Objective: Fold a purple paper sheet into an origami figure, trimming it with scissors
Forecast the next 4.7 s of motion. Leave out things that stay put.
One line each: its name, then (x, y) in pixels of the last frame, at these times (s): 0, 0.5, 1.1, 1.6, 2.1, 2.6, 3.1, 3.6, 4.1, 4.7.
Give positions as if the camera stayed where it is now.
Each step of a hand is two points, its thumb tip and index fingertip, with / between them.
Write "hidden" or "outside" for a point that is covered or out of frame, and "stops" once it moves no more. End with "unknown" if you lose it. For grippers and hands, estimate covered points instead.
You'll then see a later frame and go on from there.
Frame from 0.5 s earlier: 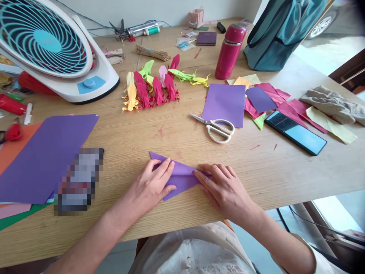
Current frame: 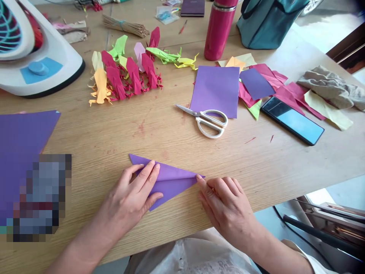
left hand: (160, 190)/(161, 167) (160, 191)/(162, 165) (161, 195)/(168, 171) (161, 194)/(167, 170) (161, 194)/(167, 171) (161, 194)/(167, 171) (169, 198)/(167, 171) (183, 201)/(173, 169) (183, 209)/(189, 174) (188, 214)/(188, 175)
right hand: (204, 193)/(198, 177) (205, 192)/(201, 176) (211, 195)/(200, 183) (211, 195)/(198, 178) (210, 195)/(196, 179) (211, 194)/(196, 180) (211, 194)/(195, 180) (210, 197)/(195, 178) stops

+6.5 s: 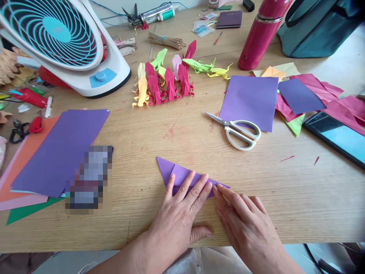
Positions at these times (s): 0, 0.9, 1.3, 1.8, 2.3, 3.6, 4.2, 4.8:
folded purple paper triangle: (186, 181) (186, 181) (185, 181) (185, 181) (185, 181) (187, 191) (200, 184) (192, 189)
right hand: (225, 210)/(214, 193) (225, 210)/(214, 193) (225, 210)/(214, 196) (224, 210)/(214, 193) (225, 207)/(214, 192) (220, 208)/(210, 189) (222, 191)/(218, 167) (193, 195)/(196, 188)

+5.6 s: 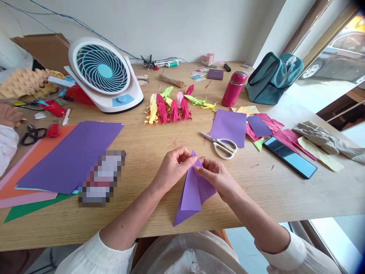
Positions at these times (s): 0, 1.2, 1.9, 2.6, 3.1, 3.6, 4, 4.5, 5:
folded purple paper triangle: (193, 189) (190, 184) (199, 171) (202, 165) (198, 171) (198, 173) (199, 173) (198, 173) (197, 177)
left hand: (197, 157)/(190, 164) (197, 166)/(192, 172) (196, 175)/(194, 178) (196, 179)/(191, 180) (186, 176)/(194, 174) (196, 190)/(202, 183) (197, 192)/(204, 185) (197, 197)/(206, 191) (194, 182)/(189, 173)
right hand: (192, 169)/(195, 171) (194, 149)/(200, 155) (206, 137)/(211, 144) (206, 137)/(208, 144) (196, 151)/(198, 149) (200, 159)/(195, 158) (200, 159)/(195, 158) (200, 159)/(196, 158) (199, 156)/(195, 153)

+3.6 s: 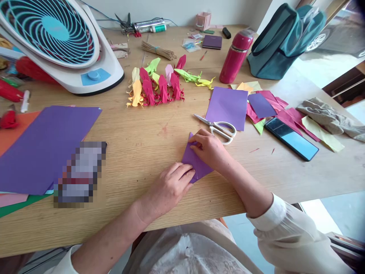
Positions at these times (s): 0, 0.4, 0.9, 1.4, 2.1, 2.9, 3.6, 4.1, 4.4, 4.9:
folded purple paper triangle: (193, 162) (194, 162) (192, 163) (191, 166) (194, 159) (179, 149) (183, 149) (183, 149) (178, 162) (179, 168)
left hand: (190, 182)/(196, 173) (192, 183)/(200, 174) (192, 189)/(201, 182) (188, 173)/(182, 163) (186, 172)/(187, 158) (168, 154)/(163, 159) (171, 157)/(168, 160) (171, 159)/(171, 161) (175, 162)/(170, 166) (177, 164)/(162, 168)
right hand: (194, 146)/(189, 145) (195, 146)/(189, 145) (194, 147)/(189, 145) (193, 143)/(189, 140) (194, 138)/(197, 122) (194, 134)/(196, 132) (195, 131)/(192, 134) (185, 142)/(184, 140) (178, 154)/(179, 154) (180, 149)/(185, 150)

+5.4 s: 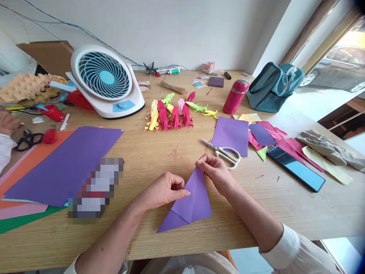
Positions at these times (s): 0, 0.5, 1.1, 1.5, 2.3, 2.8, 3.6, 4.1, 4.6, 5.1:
folded purple paper triangle: (191, 202) (177, 172) (196, 169) (187, 171) (186, 171) (186, 169) (192, 181) (187, 192) (194, 179) (201, 170)
left hand: (191, 192)/(175, 195) (176, 161)/(171, 151) (173, 160)/(177, 160) (179, 163)/(182, 170) (179, 166)/(178, 167) (181, 168)/(179, 173) (186, 174)/(185, 180) (186, 171)/(187, 181) (188, 173)/(187, 184) (189, 176)/(177, 186)
right hand: (196, 161)/(200, 167) (198, 167)/(192, 155) (199, 169)/(193, 167) (192, 168)/(189, 170) (189, 170)/(189, 171) (191, 169)/(191, 161) (193, 165)/(199, 167) (189, 171)/(196, 176) (197, 162)/(202, 168) (206, 154)/(210, 161)

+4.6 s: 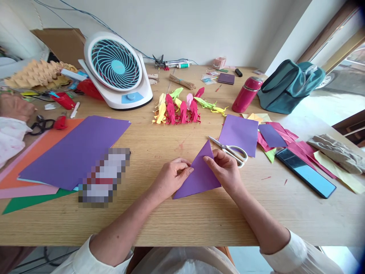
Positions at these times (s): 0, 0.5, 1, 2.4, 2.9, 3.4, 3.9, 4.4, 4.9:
folded purple paper triangle: (201, 174) (208, 166) (212, 162) (207, 158) (203, 165) stops
left hand: (194, 168)/(193, 178) (195, 171)/(183, 180) (194, 170)/(187, 175) (189, 163)/(194, 162) (186, 169)/(198, 165) (188, 169)/(197, 167) (188, 172)/(202, 167) (195, 175)/(200, 171) (194, 176)/(203, 176)
right hand: (205, 157)/(209, 164) (215, 151)/(218, 158) (216, 150)/(221, 154) (211, 154)/(211, 152) (206, 160)/(205, 157) (205, 163)/(206, 162) (208, 159)/(204, 151) (203, 163)/(200, 154) (201, 166)/(199, 154)

